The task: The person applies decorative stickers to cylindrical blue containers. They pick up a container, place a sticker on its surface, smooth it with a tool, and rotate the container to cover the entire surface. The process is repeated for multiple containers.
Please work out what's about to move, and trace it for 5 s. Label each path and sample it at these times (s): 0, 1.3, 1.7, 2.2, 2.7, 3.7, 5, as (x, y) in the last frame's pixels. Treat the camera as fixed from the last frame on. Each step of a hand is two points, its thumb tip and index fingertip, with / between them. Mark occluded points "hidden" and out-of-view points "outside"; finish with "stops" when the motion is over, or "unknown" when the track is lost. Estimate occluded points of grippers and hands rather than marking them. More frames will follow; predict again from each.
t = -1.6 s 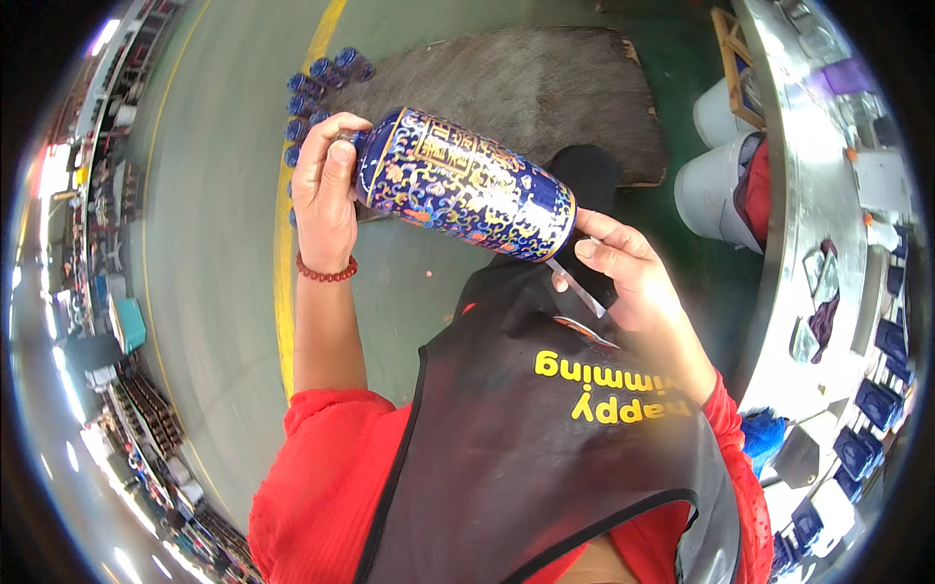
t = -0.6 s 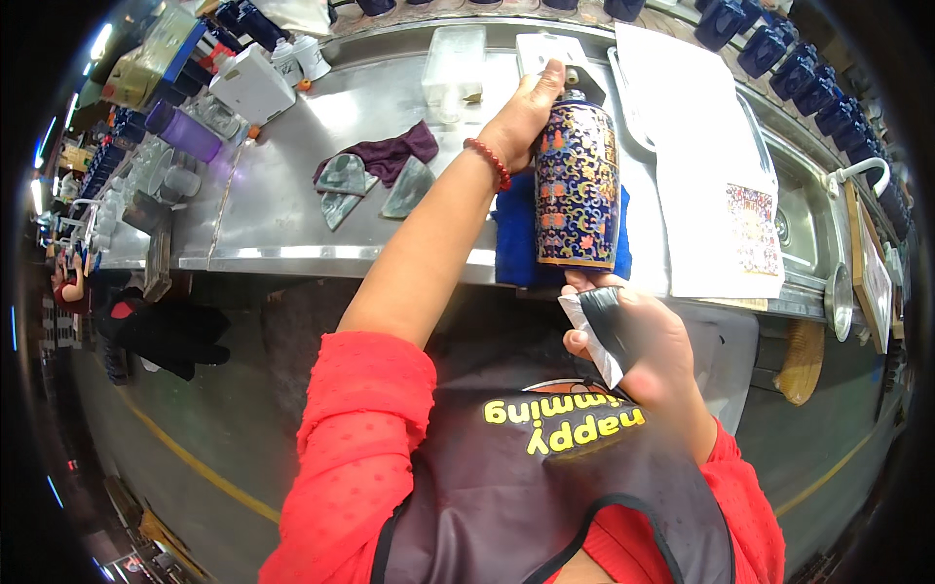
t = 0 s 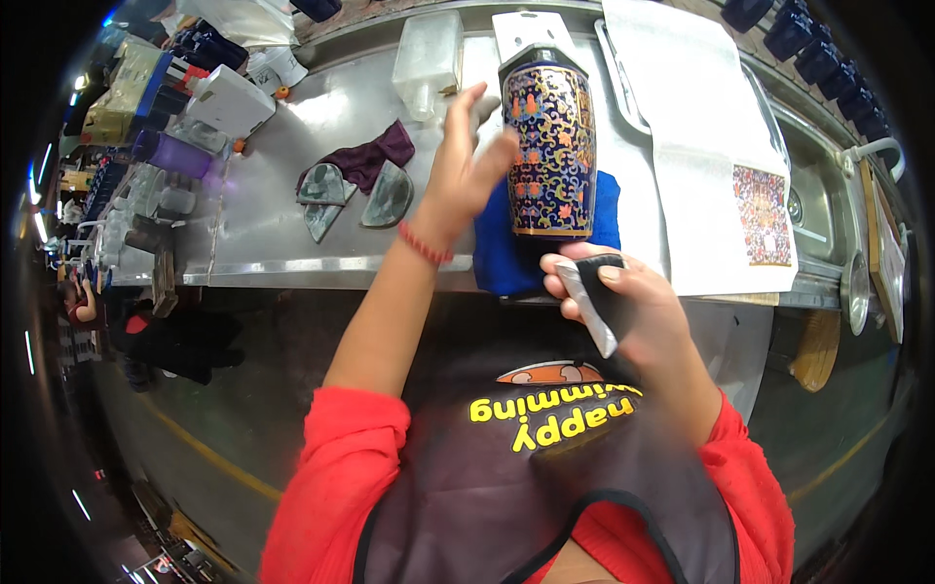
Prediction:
blue patterned ceramic bottle: (549, 146) (548, 148) (546, 146) (546, 146) (547, 142) (543, 144) (538, 169)
black scraper with white edge: (593, 299) (586, 256) (586, 248) (618, 253) (615, 232) (627, 227) (656, 194)
left hand: (518, 137)/(484, 88) (553, 248)/(521, 146) (554, 247)/(516, 143) (552, 248)/(511, 147) (521, 237)/(542, 212) (551, 241)/(509, 144) (533, 62)/(538, 85)
right hand: (611, 269)/(577, 251) (600, 264)/(593, 252) (602, 270)/(593, 256) (605, 270)/(613, 245) (611, 224)/(614, 217) (609, 235)/(622, 213) (656, 219)/(659, 181)

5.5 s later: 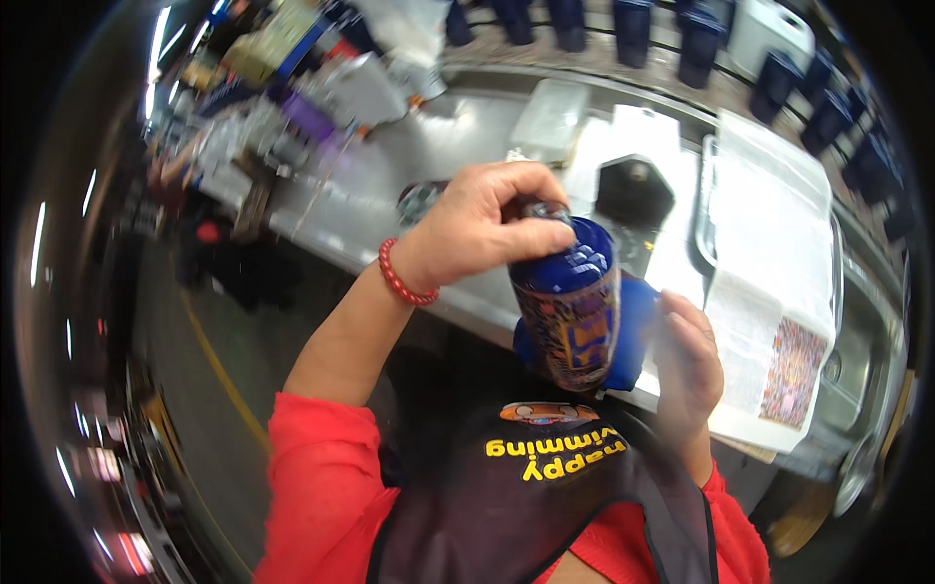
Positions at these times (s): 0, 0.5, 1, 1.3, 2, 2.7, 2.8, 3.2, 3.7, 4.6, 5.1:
blue patterned ceramic bottle: (570, 304) (289, 432) (369, 510) (405, 503) stops
black scraper with white edge: (660, 324) (537, 289) (442, 291) (448, 294) (479, 296) hidden hidden hidden hidden (324, 409) (331, 405)
blue patterned ceramic bottle: hidden (408, 431) (408, 431) (408, 431) (408, 431) (410, 420) (401, 419) (325, 419) (252, 422) (256, 458) (261, 455)
left hand: (562, 244)/(561, 221) (272, 425)/(255, 421) (372, 509)/(366, 515) (404, 506)/(401, 513) (408, 466)/(403, 468) (433, 411)/(430, 411) (424, 407)/(420, 409) (355, 408)/(349, 414) (285, 447)/(277, 447) (288, 504)/(283, 496) (284, 502)/(285, 492)
right hand: (662, 348)/(670, 315) (520, 276)/(511, 229) (430, 286)/(415, 270) (436, 289)/(425, 274) (472, 286)/(457, 283) (453, 179)/(423, 161) (450, 172)/(420, 152) (456, 166)/(427, 145) (443, 185)/(413, 168) (325, 414)/(309, 416) (328, 410)/(306, 408)

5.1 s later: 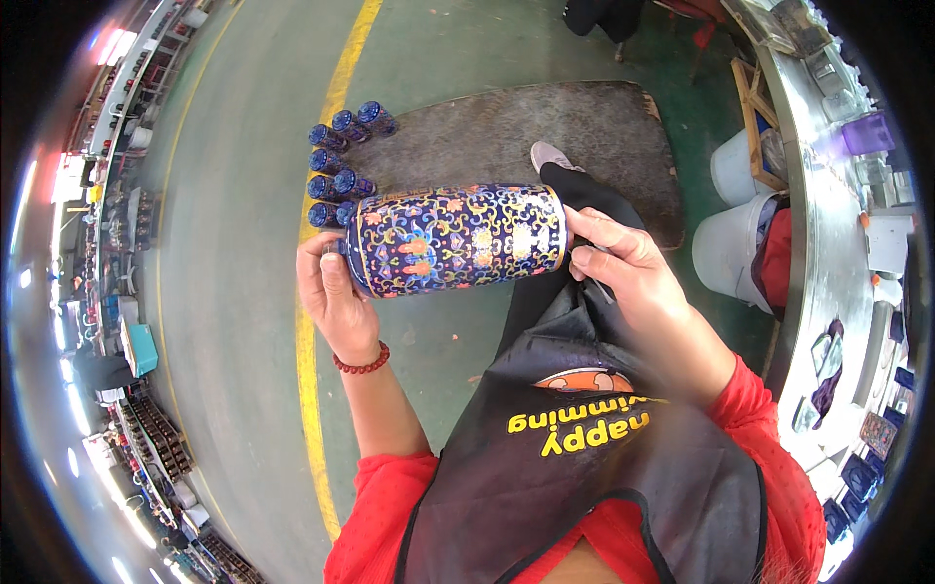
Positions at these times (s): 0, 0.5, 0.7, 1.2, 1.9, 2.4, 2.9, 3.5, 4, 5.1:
black scraper with white edge: (596, 274) (599, 290) (599, 293) (594, 297) (517, 206) (556, 144) (558, 130) (565, 151) (804, 184) (542, 196)
blue patterned ceramic bottle: (454, 239) (453, 259) (452, 265) (454, 267) (399, 177) (356, 141) (350, 158) (348, 149) stops
blue patterned ceramic bottle: (454, 224) (454, 224) (454, 224) (454, 224) (454, 224) (454, 224) (454, 224) (454, 224) (454, 224) (473, 224)
left hand: (320, 251)/(335, 230) (318, 272)/(331, 245) (312, 271)/(327, 249) (322, 263)/(348, 259) (356, 176)/(351, 177) (348, 142)/(335, 145) (334, 153)/(326, 162) (418, 168)/(411, 164) (468, 273)/(464, 267) (396, 208)/(391, 203)
right hand: (573, 258)/(553, 211) (578, 261)/(551, 218) (576, 264)/(548, 223) (572, 254)/(541, 226) (501, 188)/(485, 173) (555, 144)/(536, 130) (555, 130)/(557, 133) (558, 156)/(543, 138) (779, 186)/(778, 154) (523, 187)/(511, 168)

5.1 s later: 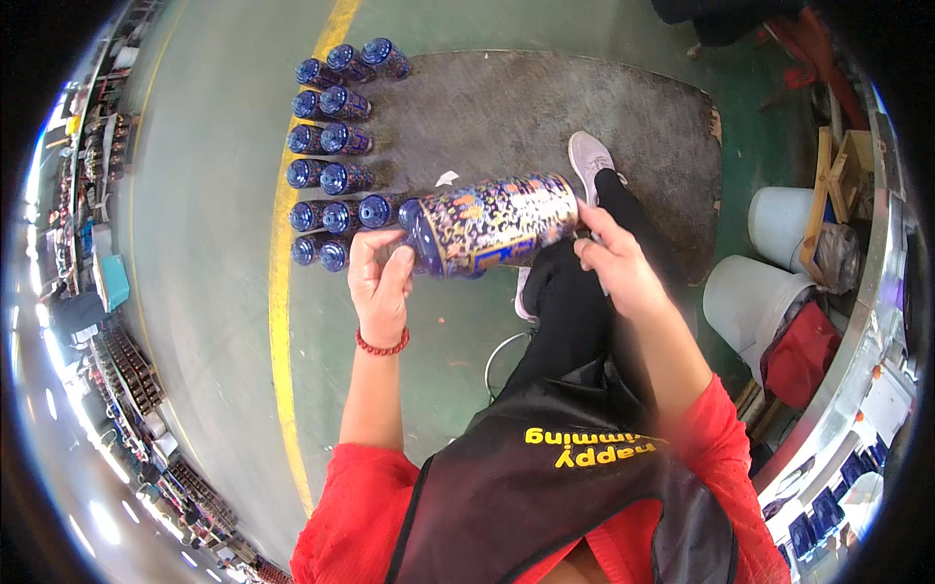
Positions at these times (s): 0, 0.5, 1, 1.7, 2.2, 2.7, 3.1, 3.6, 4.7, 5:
black scraper with white edge: (599, 263) (614, 282) (609, 289) (614, 310) (608, 304) (587, 233) (610, 235) (615, 226) (588, 235) (598, 244)
blue patterned ceramic bottle: (489, 225) (484, 249) (481, 257) (486, 252) (485, 247) (417, 138) (385, 95) hidden (381, 95) (381, 95)
blue patterned ceramic bottle: (470, 259) (470, 259) (470, 259) (470, 259) (470, 259) (470, 259) (470, 259) (470, 259) (474, 254) (490, 240)
left hand: (405, 247)/(399, 235) (377, 264)/(379, 244) (362, 252)/(376, 240) (369, 234)/(380, 219) (385, 222)/(394, 210) (410, 133)/(395, 125) (373, 87)/(358, 88) (392, 113)/(380, 112) (477, 263)/(465, 256) (433, 266)/(421, 257)
right hand: (579, 246)/(568, 208) (595, 292)/(576, 234) (596, 300)/(572, 244) (601, 290)/(570, 253) (598, 275)/(562, 246) (582, 247)/(571, 208) (605, 251)/(590, 202) (603, 236)/(588, 197) (577, 237)/(567, 207) (585, 241)/(570, 210)

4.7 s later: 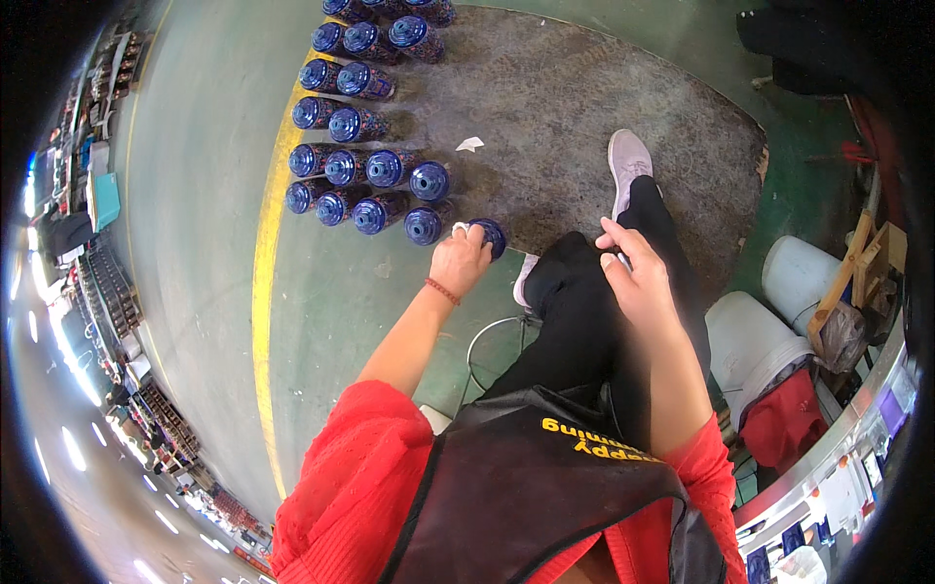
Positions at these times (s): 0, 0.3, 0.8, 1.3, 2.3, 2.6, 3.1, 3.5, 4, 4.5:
black scraper with white edge: (621, 260) (627, 270) (633, 365) (631, 415) (610, 453) (605, 478) (584, 502) (584, 521) (588, 519) (593, 508)
blue patterned ceramic bottle: (485, 238) (516, 246) (501, 323) (493, 376) (470, 412) (474, 435) (455, 484) (458, 496) (468, 504) (474, 491)
left hand: (486, 248)/(475, 238) (446, 268)/(433, 256) (355, 302)/(365, 283) (340, 373)/(331, 332) (307, 383)/(316, 337) (304, 401)/(317, 352) (310, 474)/(302, 432) (310, 472)/(299, 429) (323, 495)/(319, 442) (317, 469)/(326, 439)
right hand: (608, 259)/(606, 223) (615, 265)/(607, 225) (614, 375)/(610, 328) (611, 410)/(621, 397) (590, 446)/(591, 387) (575, 470)/(594, 417) (596, 476)/(591, 449) (583, 504)/(589, 476) (588, 499)/(592, 481) (586, 491)/(597, 457)

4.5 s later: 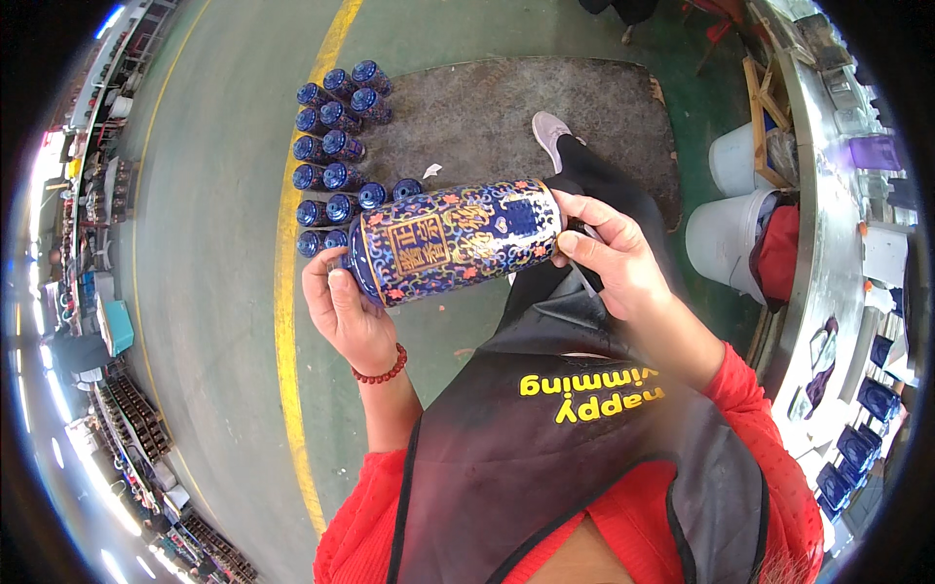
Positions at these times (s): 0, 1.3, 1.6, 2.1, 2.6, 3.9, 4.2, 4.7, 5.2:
black scraper with white edge: (584, 266) (590, 244) (598, 261) (621, 263) (659, 293) (646, 559) (645, 564) (680, 554) (686, 547)
blue patterned ceramic bottle: (454, 241) (469, 234) (474, 230) (498, 233) (528, 228) (729, 535) (730, 522) stops
left hand: (330, 270)/(340, 251) (343, 252)/(355, 238) (352, 254)/(360, 238) (370, 259)/(380, 237) (364, 235)/(380, 193) (785, 527)/(778, 504) (758, 529)/(777, 492) (683, 524)/(750, 500) (685, 513)/(750, 505)
right hand: (559, 238)/(540, 196) (562, 249)/(548, 186) (574, 221)/(555, 183) (609, 213)/(585, 183) (661, 245)/(639, 201) (665, 570)/(685, 539) (654, 571)/(674, 549) (662, 555)/(675, 562) (667, 553)/(679, 557)

